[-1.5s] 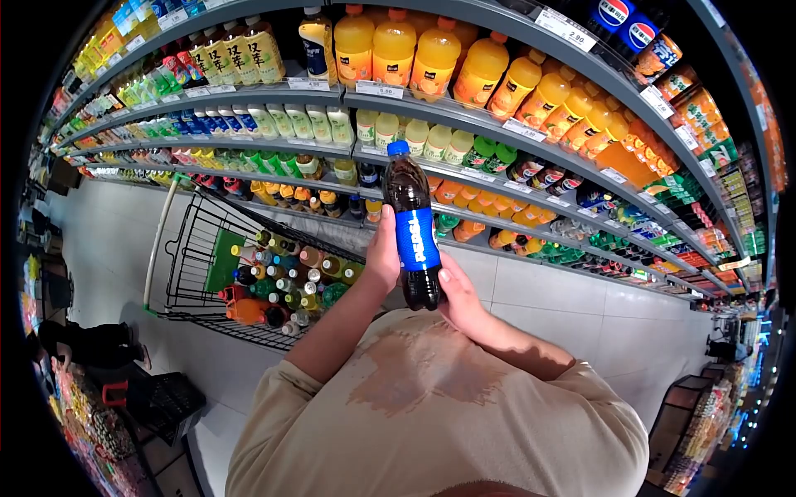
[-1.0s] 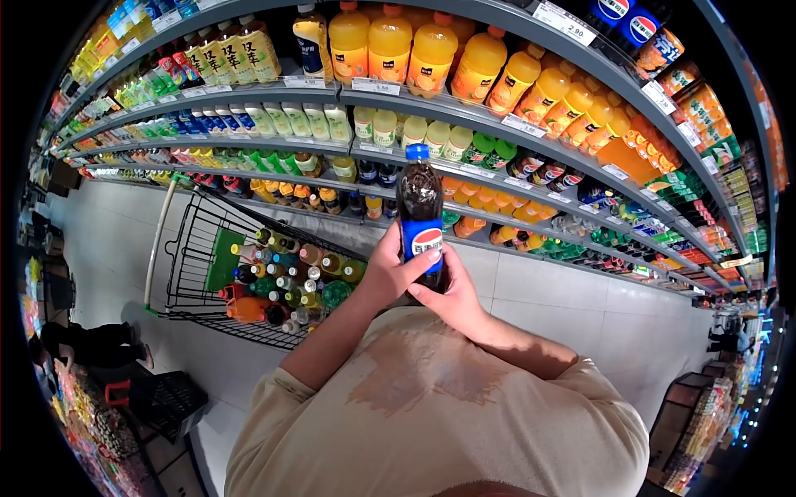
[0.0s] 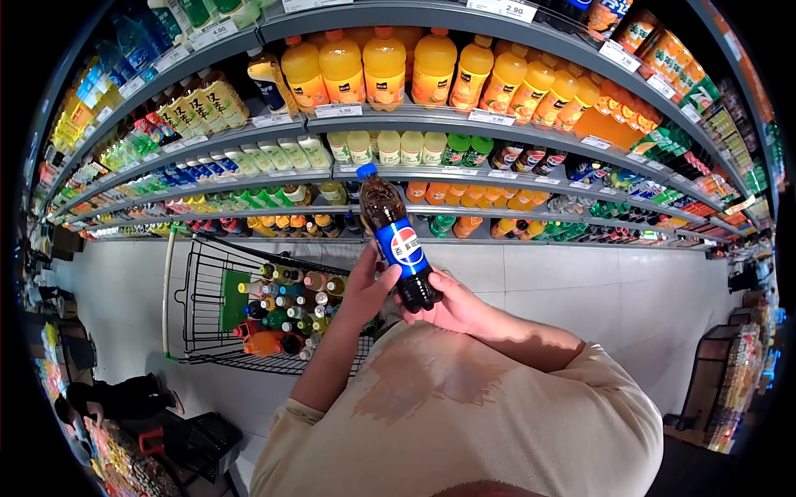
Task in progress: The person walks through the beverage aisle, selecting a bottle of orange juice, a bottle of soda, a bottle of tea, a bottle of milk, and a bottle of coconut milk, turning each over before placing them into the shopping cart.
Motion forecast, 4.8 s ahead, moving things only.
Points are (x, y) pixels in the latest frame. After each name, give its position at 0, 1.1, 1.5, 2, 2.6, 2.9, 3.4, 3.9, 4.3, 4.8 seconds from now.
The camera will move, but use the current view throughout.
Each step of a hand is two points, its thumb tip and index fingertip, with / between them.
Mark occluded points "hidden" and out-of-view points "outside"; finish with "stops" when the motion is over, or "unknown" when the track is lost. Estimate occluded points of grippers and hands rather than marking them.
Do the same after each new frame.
Pepsi bottle with blue label: (397, 241) (394, 249) (374, 282) (326, 348) (335, 336) stops
wire shopping cart with green trim: (267, 306) (267, 306) (267, 306) (267, 306) (267, 306) (267, 306) (267, 306) (297, 310) (312, 318) (291, 320)
left hand: (397, 269)/(389, 237) (365, 260)/(359, 229) (348, 280)/(338, 260) (335, 352)/(322, 337) (341, 339)/(329, 332) (341, 334)/(328, 329) (338, 335)/(326, 327) (370, 348)/(358, 341) (394, 360)/(382, 358) (402, 421)/(397, 421)
right hand: (433, 274)/(401, 270) (420, 294)/(400, 268) (415, 292)/(406, 265) (488, 313)/(488, 307) (470, 303)/(468, 299) (494, 320)/(494, 318) (500, 339)/(499, 335) (514, 328)/(511, 324) (540, 355)/(540, 358) (504, 334)/(503, 334)

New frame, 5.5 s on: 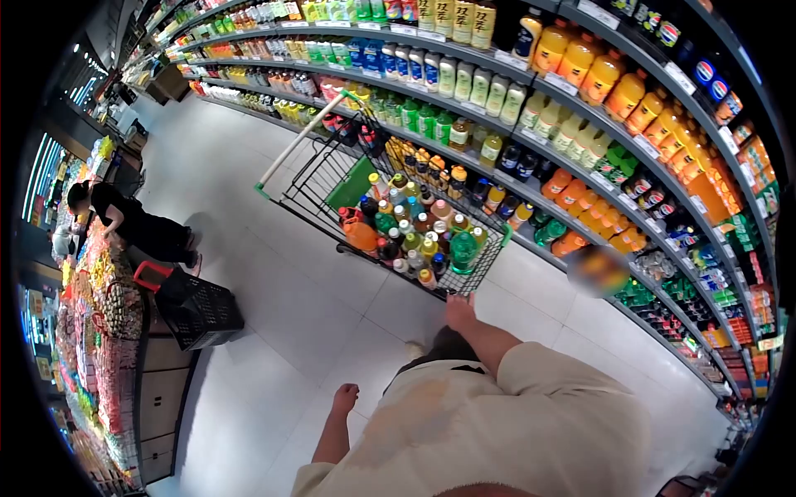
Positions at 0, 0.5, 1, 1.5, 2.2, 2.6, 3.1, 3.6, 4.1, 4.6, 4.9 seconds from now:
wire shopping cart with green trim: (398, 217) (381, 198) (340, 144) (312, 142) (243, 73) (240, 37) (239, 48) (215, 39) stops
left hand: (356, 387)/(357, 388) (317, 298)/(319, 296) (257, 277)/(259, 281) (216, 261)/(219, 265) (224, 170)/(226, 174) (211, 168)/(211, 173) (230, 129)/(232, 132) (218, 141)/(218, 145) (215, 129)/(217, 133) (207, 152)/(209, 156) (209, 143)/(211, 147)
right hand: (447, 313)/(450, 294) (449, 302)/(451, 299) (294, 191)/(299, 181) (305, 139)/(317, 136) (308, 139)/(314, 140) (301, 131)/(305, 132) (301, 132)/(307, 133) (267, 117)/(273, 118) (285, 91)/(294, 84) (277, 73)/(286, 73) (286, 83)/(291, 84)

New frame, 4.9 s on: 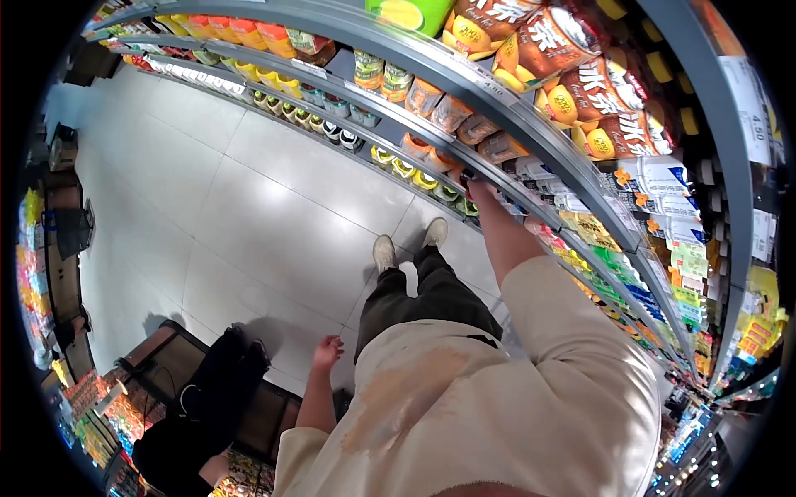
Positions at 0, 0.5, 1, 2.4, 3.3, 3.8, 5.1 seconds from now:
large amber tea bottle with white cap: (460, 175) (459, 261) (487, 306) (529, 323) (492, 296) (470, 294) (561, 421)
left hand: (338, 337)/(339, 337) (395, 296)/(388, 257) (468, 320)/(480, 276) (498, 365)/(518, 328) (474, 267)/(479, 238) (461, 280)/(469, 261) (561, 391)/(588, 394)
right hand: (467, 180)/(469, 178) (483, 256)/(489, 248) (518, 311)/(542, 274) (545, 312)/(498, 298) (509, 326)/(495, 282) (465, 352)/(499, 288) (554, 424)/(552, 417)

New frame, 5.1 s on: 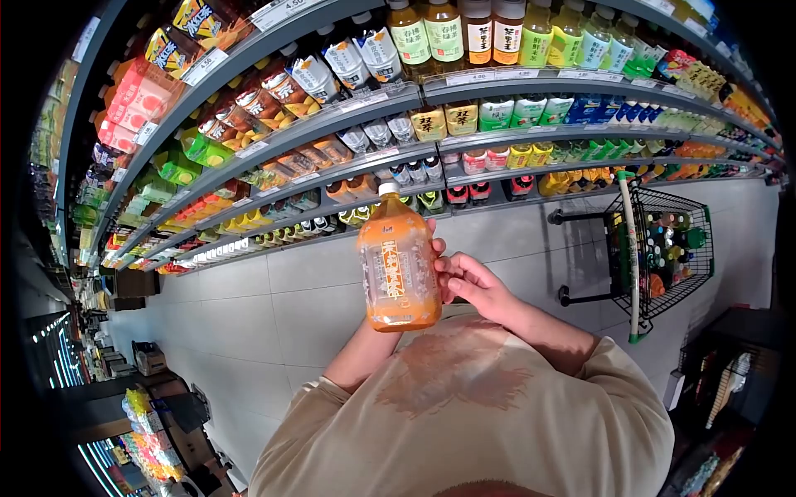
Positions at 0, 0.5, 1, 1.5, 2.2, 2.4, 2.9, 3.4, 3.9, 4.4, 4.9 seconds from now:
large amber tea bottle with white cap: (398, 263) (438, 245) (432, 234) (441, 227) (454, 217) (454, 218) (450, 222) (445, 229) (450, 236) (462, 232) (467, 234)
left hand: (372, 237)/(432, 221) (391, 231)/(417, 217) (428, 249)/(408, 208) (446, 250)/(421, 201) (454, 262)/(424, 189) (454, 264)/(419, 189) (445, 266)/(417, 197) (433, 227)/(420, 204) (455, 233)/(429, 206) (476, 260)/(449, 208) (462, 271)/(439, 206)
right hand: (451, 282)/(446, 277) (458, 289)/(448, 250) (451, 282)/(451, 237) (456, 272)/(459, 233) (467, 260)/(472, 223) (468, 260)/(473, 223) (464, 265)/(470, 229) (457, 271)/(465, 236) (457, 281)/(471, 239) (470, 275)/(478, 243) (478, 272)/(484, 241)

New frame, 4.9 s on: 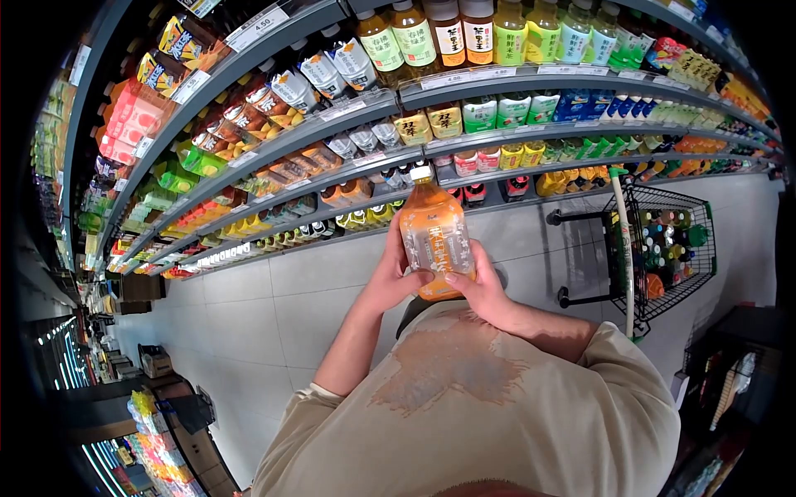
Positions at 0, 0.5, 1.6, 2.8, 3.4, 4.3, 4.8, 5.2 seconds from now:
large amber tea bottle with white cap: (435, 237) (427, 242) (420, 247) (415, 259) (410, 250) (336, 238) (332, 267) (409, 360)
left hand: (430, 274)/(408, 210) (418, 235)/(404, 218) (422, 286)/(393, 221) (419, 265)/(390, 231) (407, 288)/(383, 222) (323, 235)/(335, 217) (316, 244)/(354, 248) (403, 340)/(448, 342)
right hand: (447, 275)/(456, 244) (439, 280)/(449, 245) (440, 275)/(444, 251) (434, 288)/(442, 259) (431, 275)/(436, 253) (341, 263)/(351, 244) (365, 294)/(361, 283) (469, 388)/(467, 374)

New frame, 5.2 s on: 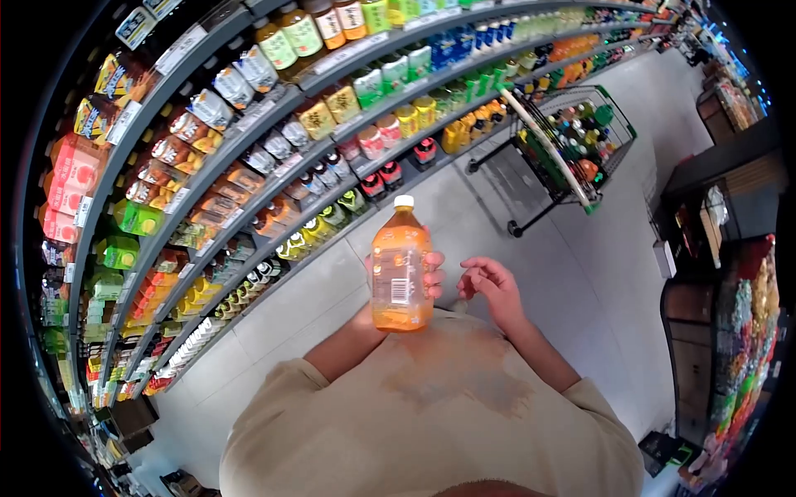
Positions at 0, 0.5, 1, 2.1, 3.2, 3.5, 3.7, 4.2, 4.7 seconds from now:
large amber tea bottle with white cap: (402, 268) (543, 261) (600, 187) (628, 140) (625, 147) (625, 152) (624, 149) (635, 118) (629, 127)
left hand: (386, 249)/(427, 231) (520, 230)/(551, 237) (601, 173)/(593, 156) (589, 165)/(580, 161) (614, 152)/(607, 150) (613, 156)/(603, 152) (606, 152)/(600, 153) (577, 159)/(572, 161) (578, 173)/(577, 180)
right hand: (473, 278)/(463, 267) (570, 288)/(563, 277) (615, 200)/(606, 191) (640, 134)/(627, 133) (637, 147)/(627, 131) (639, 142)/(637, 137) (641, 132)/(638, 129) (638, 117)/(635, 112) (630, 126)/(629, 122)

